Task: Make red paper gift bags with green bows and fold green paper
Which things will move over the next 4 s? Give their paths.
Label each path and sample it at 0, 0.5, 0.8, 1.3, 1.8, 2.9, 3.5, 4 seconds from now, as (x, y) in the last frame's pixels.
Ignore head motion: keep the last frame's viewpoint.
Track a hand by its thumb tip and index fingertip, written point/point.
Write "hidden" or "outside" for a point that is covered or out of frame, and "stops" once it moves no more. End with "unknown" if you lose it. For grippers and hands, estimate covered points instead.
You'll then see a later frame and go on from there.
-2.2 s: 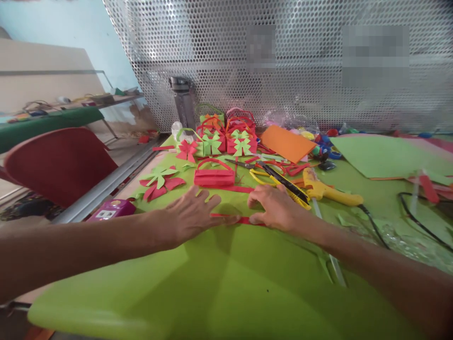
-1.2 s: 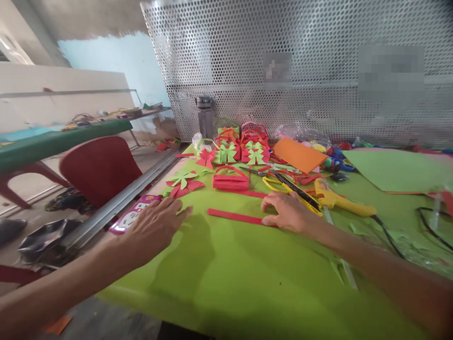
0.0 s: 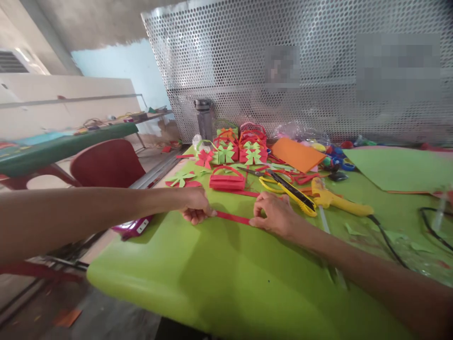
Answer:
red paper strip: (234, 218) (228, 216) (227, 218) (245, 216) hidden (256, 191) (255, 189) (261, 191)
left hand: (217, 218)/(205, 218) (200, 211)/(198, 209) (207, 204)/(202, 208) (224, 219)/(228, 221) (230, 219)/(234, 224) (245, 208)/(241, 223) (237, 207)/(236, 218) (223, 191)/(220, 202)
right hand: (252, 220)/(259, 222) (252, 220)/(258, 222) (250, 220)/(257, 221) (266, 224)/(261, 230) (249, 215)/(246, 223) (260, 177)/(263, 189) (265, 175)/(270, 186) (263, 178)/(271, 189)

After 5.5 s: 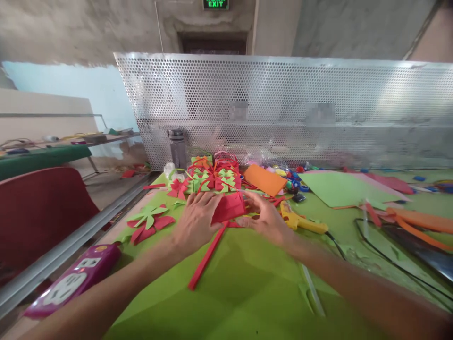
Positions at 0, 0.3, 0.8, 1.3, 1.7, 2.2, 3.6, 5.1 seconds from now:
red paper gift bag: (226, 207) (225, 212) (227, 212) (236, 212) (231, 213) (240, 223) (230, 224) (226, 219)
left hand: (223, 222)/(223, 197) (219, 223)/(219, 202) (222, 225)/(223, 204) (227, 227)/(230, 206) (226, 227)/(224, 192) (225, 232)/(240, 208) (224, 235)/(224, 208) (220, 220)/(214, 208)
right hand: (235, 220)/(240, 192) (235, 219)/(243, 189) (228, 228)/(237, 221) (231, 225)/(239, 229) (250, 210)/(249, 217) (236, 216)/(235, 207) (226, 242)/(233, 199) (240, 211)/(244, 196)

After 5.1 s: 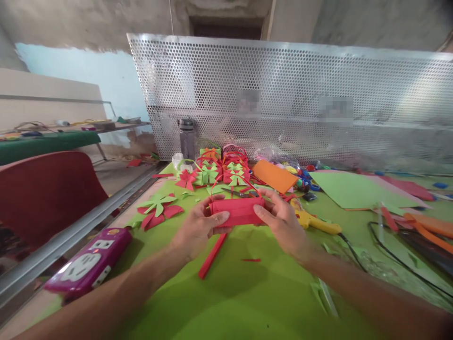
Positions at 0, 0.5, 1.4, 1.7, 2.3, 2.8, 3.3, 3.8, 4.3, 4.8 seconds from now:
red paper gift bag: (238, 212) (218, 194) (205, 207) (222, 229) (211, 222) (210, 227) (216, 230) (215, 229) (206, 222) (206, 222)
green paper bow: (158, 203) (158, 203) (158, 203) (158, 203) (158, 203) (158, 203) (155, 206) (176, 179) (228, 216) (228, 241)
left hand: (233, 212)/(225, 200) (214, 193)/(208, 187) (197, 207)/(193, 204) (213, 223)/(210, 216) (203, 217)/(199, 212) (208, 221)/(196, 207) (210, 244)/(204, 218) (214, 238)/(212, 220) (210, 217)/(208, 223) (229, 238)/(226, 244)
right hand: (253, 204)/(256, 190) (247, 213)/(245, 208) (239, 219)/(238, 218) (237, 218)/(240, 222) (212, 185)/(215, 187) (190, 191)/(193, 194) (168, 205)/(168, 202) (179, 186)/(181, 192) (231, 221)/(239, 229) (235, 239)/(239, 245)

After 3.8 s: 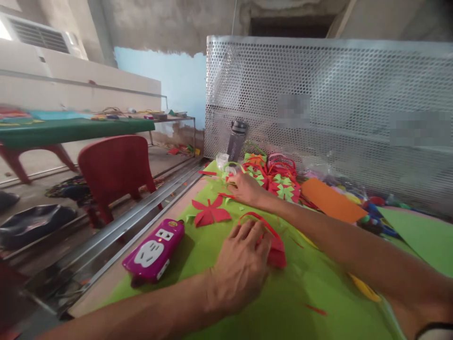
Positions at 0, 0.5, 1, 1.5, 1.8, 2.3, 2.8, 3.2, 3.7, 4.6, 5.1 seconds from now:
green paper bow: (230, 181) (299, 245) (302, 278) (302, 278) (302, 278) (304, 278) (302, 276) (305, 274) (301, 275) (292, 268) (324, 268)
left hand: (271, 262)/(268, 238) (285, 244)/(274, 246) (308, 278)/(294, 279) (308, 293)/(298, 291) (303, 282)/(290, 288) (299, 277)/(289, 287) (309, 282)/(294, 294) (310, 283)/(295, 297) (307, 282)/(292, 288) (292, 265)/(276, 274) (329, 268)/(310, 276)
right hand: (231, 189)/(232, 195) (299, 251)/(305, 263) (303, 276)/(306, 284) (306, 279)/(305, 281) (314, 269)/(315, 259) (317, 265)/(321, 277) (303, 278)/(306, 277) (312, 271)/(313, 281) (308, 272)/(302, 271) (342, 223)/(340, 225) (378, 234)/(370, 237)

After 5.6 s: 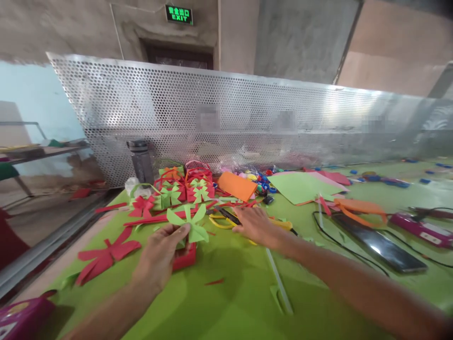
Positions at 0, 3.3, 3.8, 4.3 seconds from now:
green paper bow: (188, 223) (174, 239) (177, 238) (178, 234)
yellow-handled scissors: (219, 220) (229, 245) (227, 247) (236, 230)
yellow and black utility knife: (234, 221) (221, 254) stops
left hand: (194, 226)/(189, 233) (177, 240)/(174, 234) (180, 237)/(177, 233) (181, 230)/(178, 229)
right hand: (236, 227)/(234, 214) (220, 264)/(227, 256) (216, 264)/(227, 257) (225, 240)/(230, 234)

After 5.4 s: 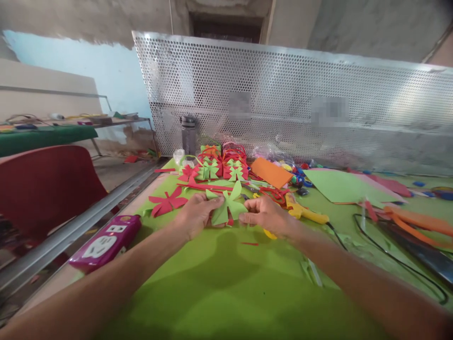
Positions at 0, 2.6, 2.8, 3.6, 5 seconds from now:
green paper bow: (228, 203) (216, 199) (216, 195) (237, 238) (234, 237)
yellow hot glue gun: (303, 211) (303, 211) (303, 211) (303, 211) (305, 180)
left hand: (228, 200)/(227, 202) (214, 199)/(214, 195) (214, 198)/(213, 195) (230, 235)/(235, 225) (238, 273)/(230, 259)
right hand: (236, 219)/(242, 222) (246, 216)/(240, 205) (256, 206)/(249, 191) (258, 199)/(255, 198) (303, 191)/(303, 188)

